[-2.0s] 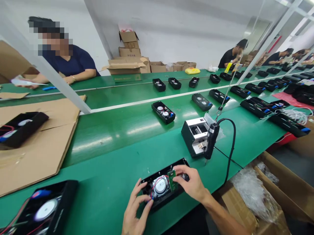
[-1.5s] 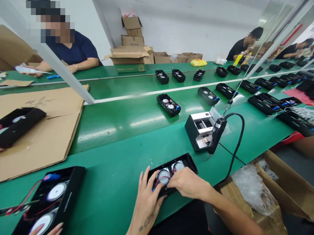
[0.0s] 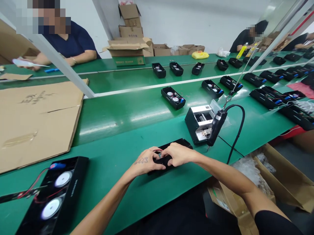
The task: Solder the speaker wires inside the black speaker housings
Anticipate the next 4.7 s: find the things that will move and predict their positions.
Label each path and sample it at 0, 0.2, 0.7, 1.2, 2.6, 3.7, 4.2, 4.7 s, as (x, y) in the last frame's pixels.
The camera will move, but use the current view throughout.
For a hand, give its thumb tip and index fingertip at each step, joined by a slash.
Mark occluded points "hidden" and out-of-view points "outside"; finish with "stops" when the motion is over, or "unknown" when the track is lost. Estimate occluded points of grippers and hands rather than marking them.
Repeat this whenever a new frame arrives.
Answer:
black speaker housing with wired circuit board: (168, 155) (168, 156) (169, 156) (169, 156) (174, 156) (174, 157) (174, 157) (172, 158)
black corded electric screwdriver: (217, 128) (217, 128) (217, 128) (217, 128) hidden (186, 164) (186, 162) hidden
left hand: (165, 168)/(157, 167) (166, 169)/(159, 169) (163, 167)/(156, 166) (165, 168)/(160, 167) (168, 166)/(168, 168) (169, 167)/(174, 161) (169, 167)/(174, 160) (170, 168)/(171, 167)

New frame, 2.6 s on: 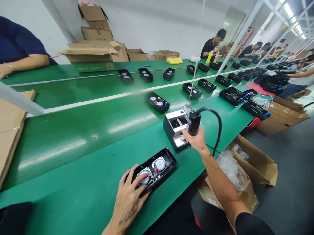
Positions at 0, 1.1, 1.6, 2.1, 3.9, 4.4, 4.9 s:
black corded electric screwdriver: hidden (159, 185) (158, 183) hidden (165, 175) (160, 182) (172, 173)
left hand: (146, 185)/(147, 188) (148, 186)/(154, 177) (149, 186)/(153, 177) (150, 187)/(150, 185) (148, 186)/(152, 180) (146, 186)/(152, 179) (144, 187)/(148, 183)

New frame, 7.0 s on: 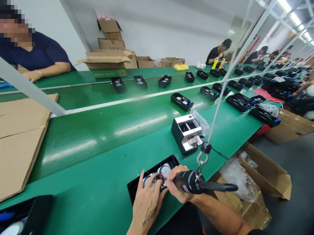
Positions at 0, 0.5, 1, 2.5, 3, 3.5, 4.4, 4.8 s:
black speaker housing with wired circuit board: (155, 180) hidden hidden (152, 112) stops
black speaker housing with wired circuit board: (24, 219) hidden hidden hidden (110, 208) (153, 188) (154, 184) (154, 184)
black corded electric screwdriver: hidden (215, 149) (196, 141) (198, 139) stops

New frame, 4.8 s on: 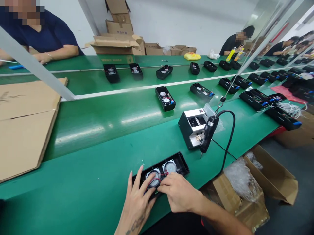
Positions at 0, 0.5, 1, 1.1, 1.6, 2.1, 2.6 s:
black speaker housing with wired circuit board: (161, 176) (161, 174) (162, 175) (162, 175) (162, 165) stops
left hand: (151, 190)/(157, 186) (158, 191)/(157, 186) (158, 193)/(157, 188) (158, 193)/(157, 189) (154, 187)/(152, 179) (155, 180)/(148, 178) (155, 183)/(153, 180)
right hand: (166, 195)/(160, 193) (164, 185)/(163, 192) (169, 191)/(165, 195) (169, 191)/(164, 196) (161, 178)/(154, 176) (156, 179)/(148, 171) (160, 176)/(154, 169)

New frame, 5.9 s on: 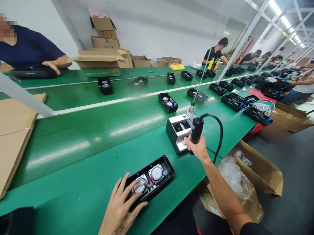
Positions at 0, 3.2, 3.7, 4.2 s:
black speaker housing with wired circuit board: (148, 180) (128, 107) (129, 109) (129, 109)
black speaker housing with wired circuit board: (16, 222) hidden hidden outside
black corded electric screwdriver: (196, 133) (190, 140) stops
left hand: (142, 196)/(141, 195) (138, 116)/(135, 113) unknown
right hand: (185, 138)/(190, 133) (186, 157)/(190, 151) (186, 165)/(192, 160) (148, 214)/(149, 191)

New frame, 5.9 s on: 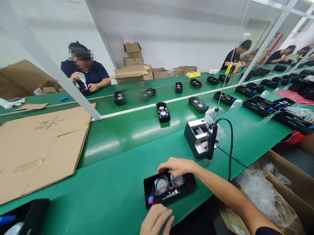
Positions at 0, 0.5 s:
left hand: (167, 216)/(170, 212) (166, 206)/(163, 197)
right hand: (172, 172)/(159, 176) (178, 193)/(171, 196)

